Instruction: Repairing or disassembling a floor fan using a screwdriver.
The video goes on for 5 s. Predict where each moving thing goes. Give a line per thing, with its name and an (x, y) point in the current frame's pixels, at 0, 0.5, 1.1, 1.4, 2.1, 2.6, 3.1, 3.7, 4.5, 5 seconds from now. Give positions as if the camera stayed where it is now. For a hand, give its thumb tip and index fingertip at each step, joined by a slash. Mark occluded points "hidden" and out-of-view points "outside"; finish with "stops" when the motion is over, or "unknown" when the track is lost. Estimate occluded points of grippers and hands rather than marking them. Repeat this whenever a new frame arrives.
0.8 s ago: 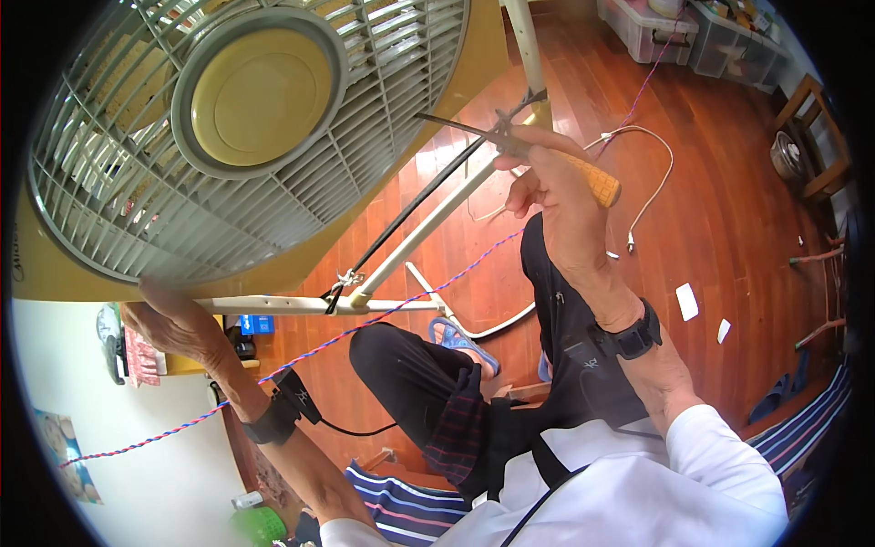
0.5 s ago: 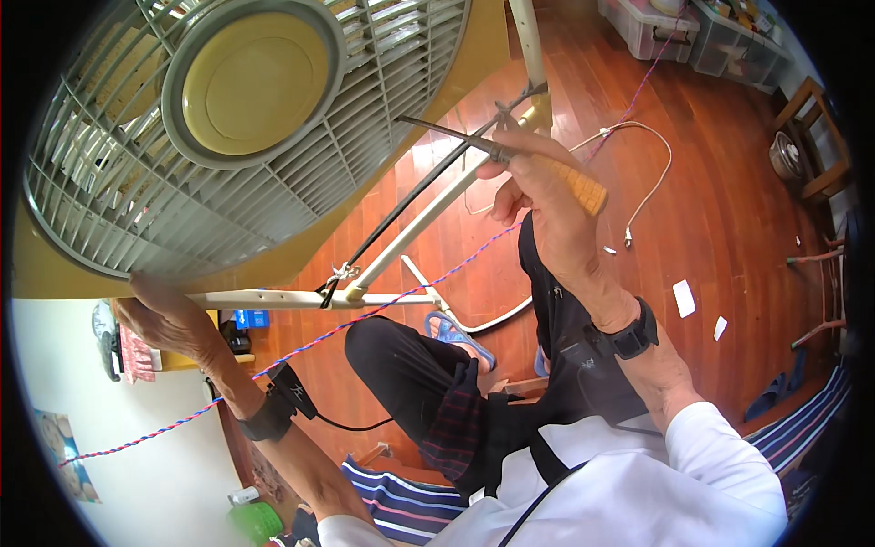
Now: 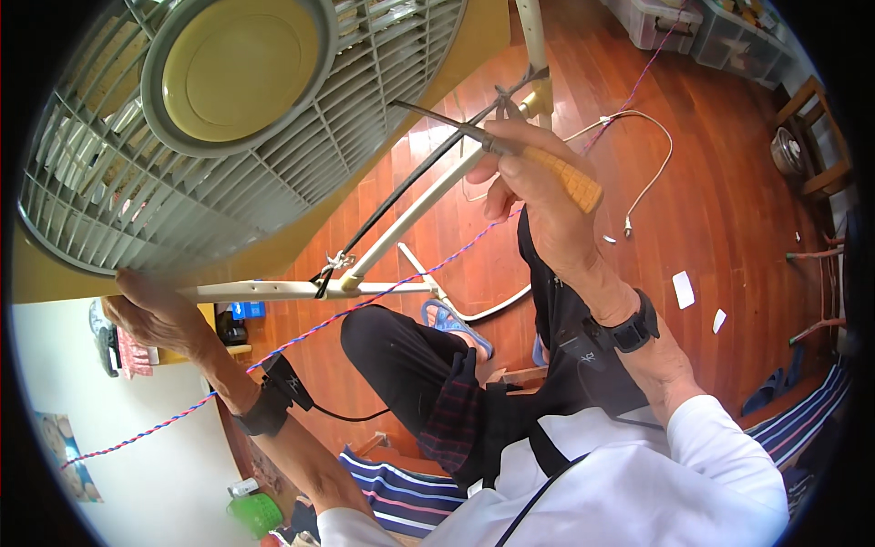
yellow box fan with grey grille: (239, 74) (243, 70) (245, 68) (244, 68) (245, 70) (247, 73) (245, 77) (238, 77) (219, 87) (255, 73)
right hand: (511, 159)/(491, 129) (512, 160)/(490, 130) (509, 170)/(490, 134) (506, 172)/(492, 133) (506, 175)/(493, 135) (518, 163)/(507, 126) (512, 161)/(500, 123) (508, 157)/(499, 119) (521, 173)/(512, 134) (523, 160)/(513, 125)

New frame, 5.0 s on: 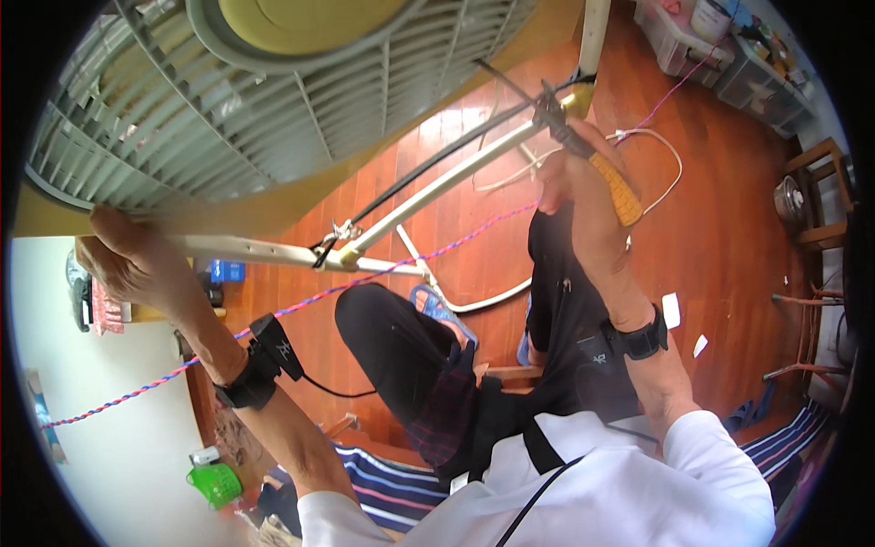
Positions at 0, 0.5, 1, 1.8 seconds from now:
yellow box fan with grey grille: (304, 11) outside outside (324, 7)
screwdriver with orange handle: (569, 138) (576, 113) (574, 112) (628, 120)
left hand: (97, 211)/(117, 213) (114, 207)/(103, 196) (131, 196)/(98, 193) (136, 193)/(103, 192)
right hand: (573, 158)/(565, 122) (575, 124)/(560, 92) (568, 122)/(555, 94) (662, 144)/(636, 109)

